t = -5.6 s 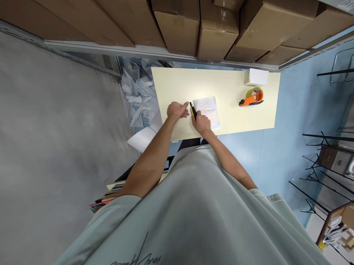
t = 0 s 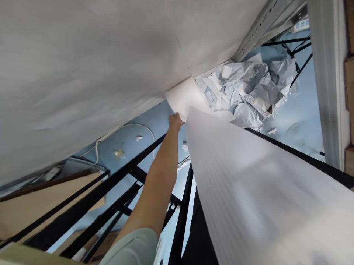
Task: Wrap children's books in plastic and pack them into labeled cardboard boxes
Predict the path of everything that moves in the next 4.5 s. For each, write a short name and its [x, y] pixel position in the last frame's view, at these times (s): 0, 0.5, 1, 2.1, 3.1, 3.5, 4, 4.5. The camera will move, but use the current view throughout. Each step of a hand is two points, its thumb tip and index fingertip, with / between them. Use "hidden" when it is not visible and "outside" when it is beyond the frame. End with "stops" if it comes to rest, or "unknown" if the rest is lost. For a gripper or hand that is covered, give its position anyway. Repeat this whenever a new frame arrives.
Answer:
small children's book in wrap: [304, 249] [304, 249] [304, 249] [304, 249] outside outside [316, 204] [312, 189]
white translucent wrapping sheet: [260, 191] [259, 235] outside outside outside outside [339, 224] [326, 200]
left hand: [181, 110]/[178, 112] [209, 153]/[213, 156] [271, 242]/[263, 220] unknown

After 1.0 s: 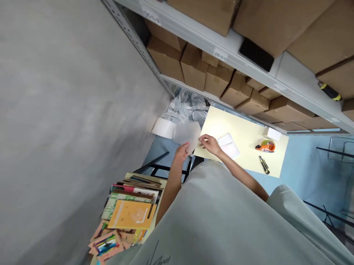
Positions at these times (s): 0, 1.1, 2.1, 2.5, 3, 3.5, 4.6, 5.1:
small children's book in wrap: [228, 146] [228, 146] [237, 140] [226, 138] [211, 125] [212, 122] hidden hidden
white translucent wrapping sheet: [187, 136] [230, 144] [238, 141] [227, 139] [212, 125] [212, 122] [217, 120] [217, 120]
right hand: [199, 139]/[200, 141] [239, 145]/[239, 145] [254, 142]/[247, 147] [238, 140]/[238, 137] [220, 124]/[220, 124] [222, 122]/[222, 121] [203, 228]/[198, 212] outside

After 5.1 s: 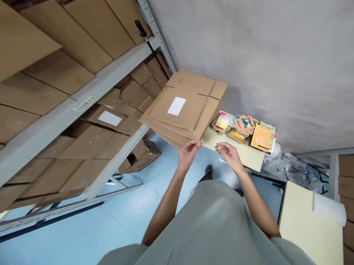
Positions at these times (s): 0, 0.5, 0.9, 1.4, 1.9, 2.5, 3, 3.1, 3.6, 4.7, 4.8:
brown cardboard box with white label: [181, 103] [184, 107] [185, 100] [290, 124] outside [340, 258] outside outside [324, 256] [321, 250] [323, 251]
left hand: [201, 144]/[200, 143] [175, 118]/[176, 120] [171, 113]/[172, 114] [256, 148]/[254, 155] outside outside outside outside outside outside outside
right hand: [218, 148]/[217, 146] [187, 120]/[191, 124] [192, 116]/[195, 122] [303, 204]/[294, 197] outside outside outside outside outside outside outside

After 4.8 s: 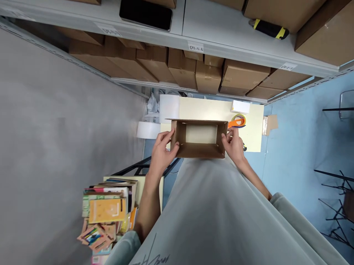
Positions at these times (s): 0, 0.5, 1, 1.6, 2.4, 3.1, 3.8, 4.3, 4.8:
brown cardboard box with white label: [199, 138] [201, 137] [202, 137] [201, 137] [200, 137] [213, 127] [215, 130] stops
orange and blue tape dispenser: [237, 121] [237, 121] [237, 121] [237, 121] [236, 122] [245, 129] [210, 133] [209, 136] [208, 136]
left hand: [176, 142]/[175, 128] [184, 159]/[180, 136] [179, 142]/[170, 124] [182, 140]/[182, 135] [187, 136]/[183, 133] [198, 129]/[194, 125] [188, 132]/[192, 130] [191, 133]/[194, 132] [191, 133]/[195, 134]
right hand: [222, 135]/[226, 132] [215, 146]/[215, 142] [219, 140]/[227, 127] [220, 144]/[221, 134] [235, 128]/[236, 125] [243, 136]/[248, 135] [206, 139]/[222, 137] stops

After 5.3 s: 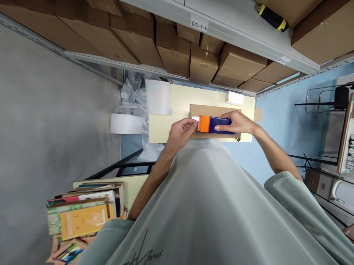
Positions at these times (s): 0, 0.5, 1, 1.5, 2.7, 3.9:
orange and blue tape dispenser: [215, 125] [218, 128] [214, 125] [212, 122] [218, 122] [261, 122]
left hand: [200, 124]/[197, 125] [186, 124]/[186, 126] [182, 123]/[183, 124] [186, 121]/[185, 123] [210, 138]/[201, 106] [218, 137]/[201, 108]
right hand: [212, 130]/[228, 128] [216, 135]/[232, 134] [212, 130]/[229, 128] [208, 125]/[224, 124] [213, 128]/[225, 121] [256, 126]/[261, 124]

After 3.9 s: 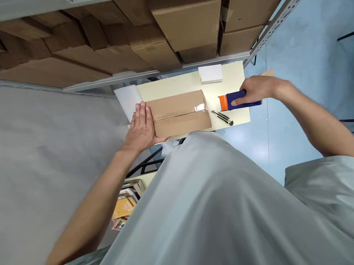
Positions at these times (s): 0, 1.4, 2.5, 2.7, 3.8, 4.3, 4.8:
brown cardboard box with white label: [178, 115] [175, 117] [183, 115] [184, 115] [172, 117] [165, 99] [175, 105]
orange and blue tape dispenser: [236, 100] [232, 92] [218, 105] stops
left hand: [174, 137]/[150, 105] [214, 126]/[202, 96] [155, 118]/[162, 118] [153, 116]/[157, 113] [135, 117]/[144, 109] [138, 126]/[137, 113] [148, 114]/[147, 109]
right hand: [228, 107]/[243, 101] [226, 96]/[233, 95] [197, 109]/[200, 102] [194, 109]/[200, 103] [186, 109]/[189, 105] [188, 118]/[192, 106] [191, 108]/[196, 101]

